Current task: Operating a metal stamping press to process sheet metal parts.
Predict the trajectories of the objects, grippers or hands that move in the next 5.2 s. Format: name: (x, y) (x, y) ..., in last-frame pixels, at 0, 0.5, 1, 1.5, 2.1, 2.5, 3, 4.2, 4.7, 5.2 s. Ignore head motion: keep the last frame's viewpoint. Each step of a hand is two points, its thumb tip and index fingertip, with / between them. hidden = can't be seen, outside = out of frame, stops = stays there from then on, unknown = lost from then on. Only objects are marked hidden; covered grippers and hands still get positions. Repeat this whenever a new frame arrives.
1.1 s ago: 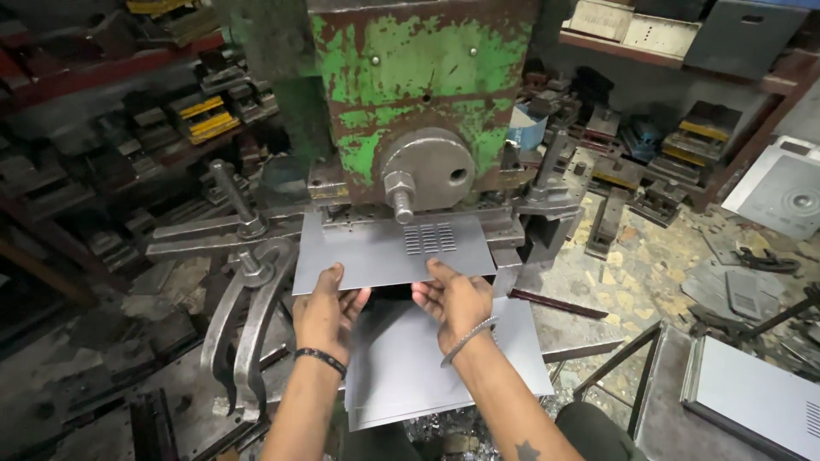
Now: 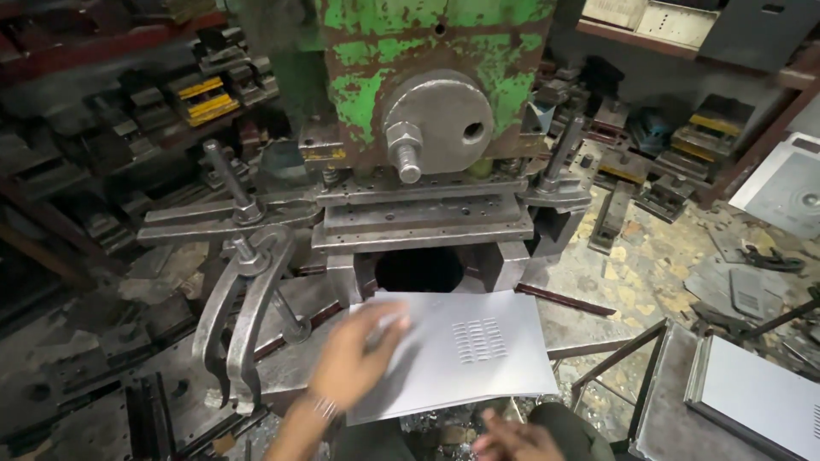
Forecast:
stack of slotted metal sheets: (446, 357) (453, 353) (463, 359) (470, 384) (494, 383) (485, 420) (458, 313) (444, 298) (440, 296) (448, 318)
left hand: (404, 327)/(400, 309) (432, 306)/(408, 301) (428, 312)/(413, 301) (438, 341)/(426, 329) (443, 374)/(412, 366) (455, 366)/(430, 375) (423, 283)/(393, 263) (425, 295)/(403, 265) (421, 325)/(398, 295) (416, 360)/(403, 344)
right hand: (491, 411)/(488, 440) (475, 373)/(462, 372) (450, 360)/(445, 358) (459, 386)/(450, 374) (491, 371)/(506, 365) (480, 422)/(489, 406) (453, 309)/(468, 287) (461, 288)/(466, 260) (448, 321)/(453, 302) (454, 355)/(460, 336)

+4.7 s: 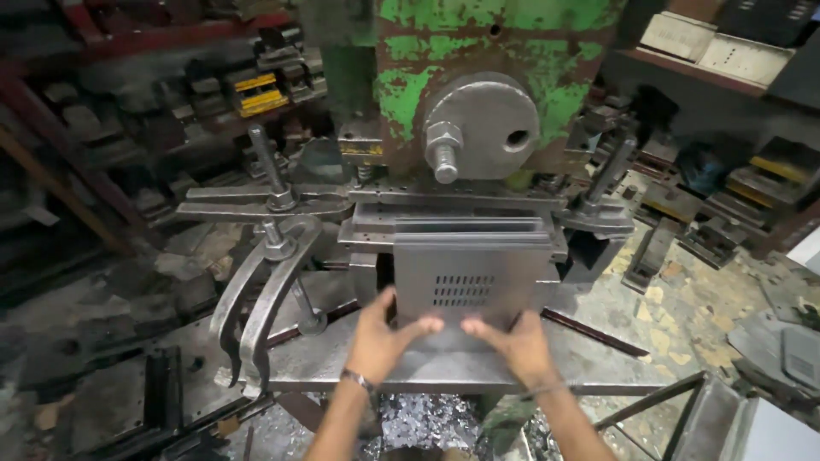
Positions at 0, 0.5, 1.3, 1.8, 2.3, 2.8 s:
stack of slotted metal sheets: (464, 292) (472, 317) (453, 379) (421, 386) (449, 391) outside
left hand: (440, 322)/(421, 290) (430, 357)/(418, 340) (400, 417)/(402, 415) (350, 393)/(363, 405) (373, 381)/(373, 389) (628, 409)/(583, 426)
right hand: (467, 325)/(475, 307) (469, 361)/(477, 343) (461, 411)/(470, 413) (460, 388)/(455, 391) (490, 396)/(494, 399) (616, 443)/(631, 455)

